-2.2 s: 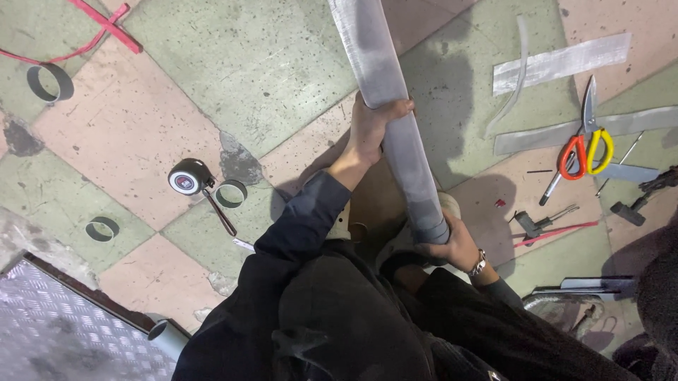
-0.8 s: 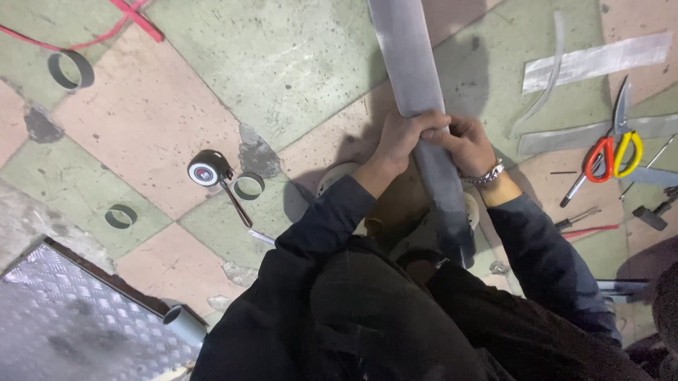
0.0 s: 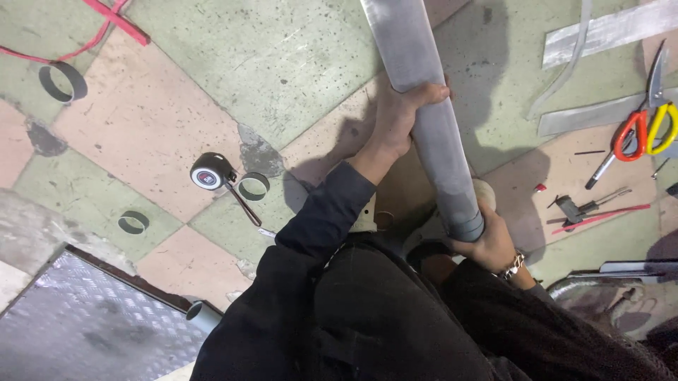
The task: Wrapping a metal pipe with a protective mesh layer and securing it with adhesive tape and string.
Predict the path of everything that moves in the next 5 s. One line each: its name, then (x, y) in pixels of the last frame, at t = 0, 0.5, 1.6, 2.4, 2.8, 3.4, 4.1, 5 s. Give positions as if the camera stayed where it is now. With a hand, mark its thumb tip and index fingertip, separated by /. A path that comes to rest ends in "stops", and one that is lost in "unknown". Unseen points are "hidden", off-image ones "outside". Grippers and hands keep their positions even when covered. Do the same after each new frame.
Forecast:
mesh-wrapped gray pipe: (427, 111) (426, 113) (434, 110) (441, 109) (440, 110) (444, 108) (422, 111) (412, 114)
left hand: (441, 94)/(442, 79) (437, 99)/(440, 81) (442, 76)/(432, 62) (413, 79)/(418, 60) (415, 77)/(422, 57) (401, 61)/(417, 46) (397, 56)/(402, 44) (409, 38)/(397, 27)
right hand: (452, 244)/(463, 203) (448, 249)/(452, 206) (446, 101)/(434, 99) (459, 101)/(446, 110) (461, 98)/(436, 105) (469, 95)/(443, 96) (428, 109)/(425, 106) (406, 108)/(418, 101)

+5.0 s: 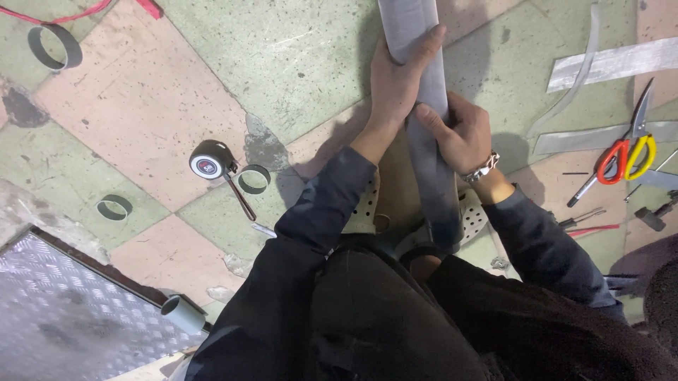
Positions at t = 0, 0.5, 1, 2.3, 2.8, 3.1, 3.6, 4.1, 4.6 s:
mesh-wrapped gray pipe: (426, 119) (423, 112) (440, 115) (426, 120) (423, 122) (424, 122) (432, 120) (442, 119) (459, 107)
long red plastic string: (95, 10) hidden hidden (274, 139) (276, 136) (277, 134) (283, 134) (297, 69) (422, 62)
right hand: (420, 111)/(431, 105) (432, 107)/(429, 96) (456, 102)/(444, 92) (430, 104)/(425, 109) (424, 108)/(420, 115) (430, 106)/(428, 112) (452, 107)/(441, 112) (468, 113)/(441, 108) (468, 111)/(463, 105)

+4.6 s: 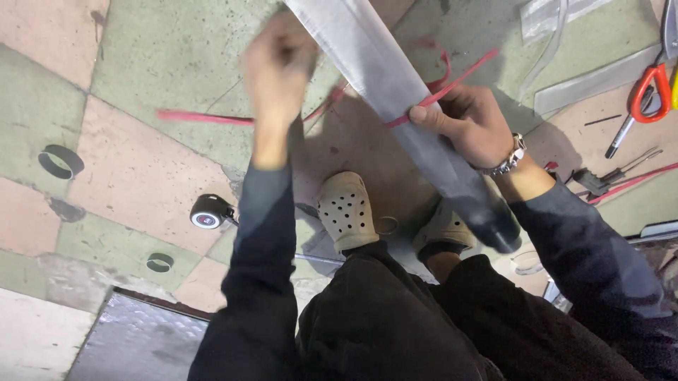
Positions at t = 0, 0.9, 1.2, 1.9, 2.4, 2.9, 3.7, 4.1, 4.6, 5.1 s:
mesh-wrapped gray pipe: (408, 114) (381, 164) (361, 175) (363, 182) (384, 158) (384, 186) (502, 256) (517, 256) stops
long red plastic string: (331, 103) (448, 77) (336, 169) (399, 123) (407, 108) (457, 80) (477, 58) (476, 71) (468, 84) (460, 83)
left hand: (320, 32)/(319, 32) (408, 151)/(421, 137) (284, 201)/(315, 193) (380, 103)/(387, 84) (320, 84)/(274, 43) (439, 94)/(432, 85) (452, 98)/(456, 92) (464, 101)/(465, 98) (480, 91)/(481, 90) (480, 70)/(457, 76)
right hand: (416, 118)/(413, 109) (421, 105)/(415, 104) (405, 102)/(408, 98) (422, 113)/(412, 109) (420, 111)/(412, 96) (430, 98)/(429, 77) (456, 72)/(457, 64) (459, 95)/(470, 77) (482, 67)/(479, 65) (465, 77)/(459, 86)

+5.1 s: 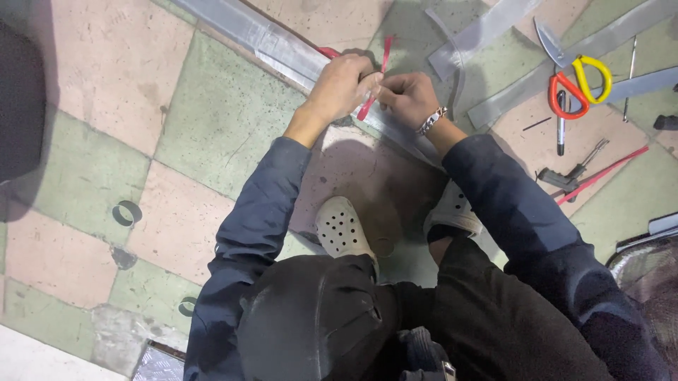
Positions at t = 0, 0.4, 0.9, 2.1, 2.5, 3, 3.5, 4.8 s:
long red plastic string: (373, 93) (376, 97) (336, 95) (363, 113) (367, 116) (368, 109) (387, 69) (370, 83)
left hand: (377, 79)/(366, 87) (382, 122)/(383, 119) (378, 96)/(368, 83) (339, 161)/(340, 176) (341, 161)/(341, 168) (377, 70)/(372, 86) (357, 74)/(363, 56) (367, 94)/(364, 91)
right hand: (377, 91)/(377, 99) (381, 87)/(379, 91) (381, 86)/(377, 89) (384, 82)/(382, 87) (376, 78)/(374, 86) (380, 101)/(377, 102) (375, 96)/(374, 100) (377, 107)/(383, 75)

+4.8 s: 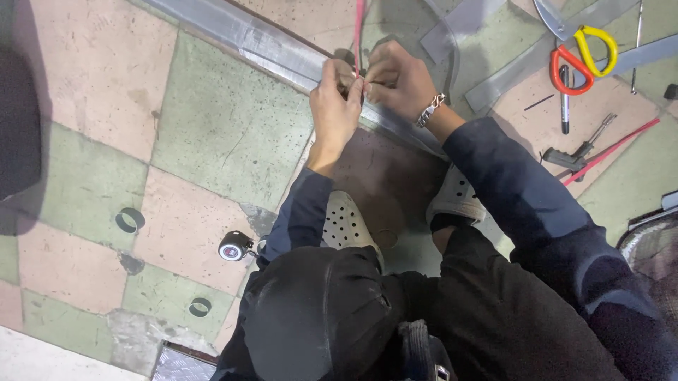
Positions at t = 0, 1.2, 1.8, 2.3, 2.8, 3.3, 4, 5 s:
mesh-wrapped gray pipe: (312, 72) (312, 72) (312, 72) (312, 72) (307, 66) (328, 80) (332, 118) (331, 133)
long red plastic string: (358, 69) (373, 79) (366, 81) (364, 85) (364, 85) (358, 76) (293, 86) hidden
gray split plastic ring: hidden hidden hidden (463, 149) (458, 152) (449, 165) (389, 168) (385, 178)
left hand: (357, 81)/(354, 77) (359, 88)/(358, 87) (360, 69)/(363, 68) (373, 75)/(372, 47) (404, 142)/(434, 112) (415, 162)/(433, 121) (397, 172)/(385, 160) (379, 182)/(371, 179)
right hand: (369, 93)/(372, 60) (370, 93)/(372, 88) (366, 109)/(371, 96) (486, 110)/(490, 82) (449, 170)/(468, 132) (449, 193)/(441, 147) (392, 187)/(389, 144) (378, 196)/(377, 156)

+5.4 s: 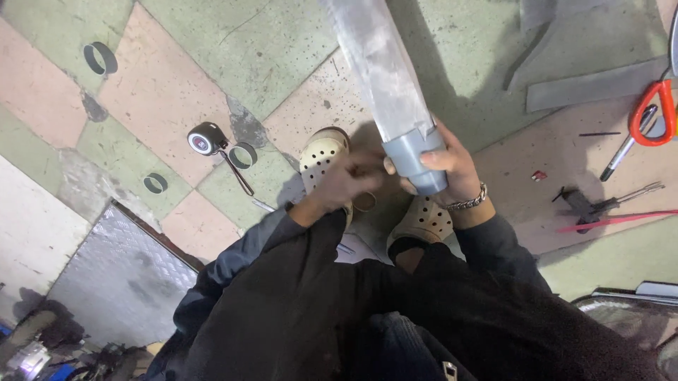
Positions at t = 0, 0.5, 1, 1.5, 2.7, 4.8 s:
mesh-wrapped gray pipe: (381, 69) (367, 66) (364, 65) (348, 54) (350, 50) (372, 60)
long red plastic string: hidden hidden hidden outside (312, 3) (362, 17)
gray split plastic ring: (412, 146) (400, 147) (400, 159) (386, 186) (390, 203) (390, 203)
left hand: (381, 172)/(385, 153) (391, 171)/(372, 143) (396, 178)/(376, 163) (390, 188)/(381, 183) (385, 136)/(386, 136) outside
right hand: (410, 162)/(398, 116) (418, 149)/(401, 117) (425, 128)/(420, 147) (434, 131)/(413, 130) (382, 178)/(399, 123) (418, 163)/(431, 136)

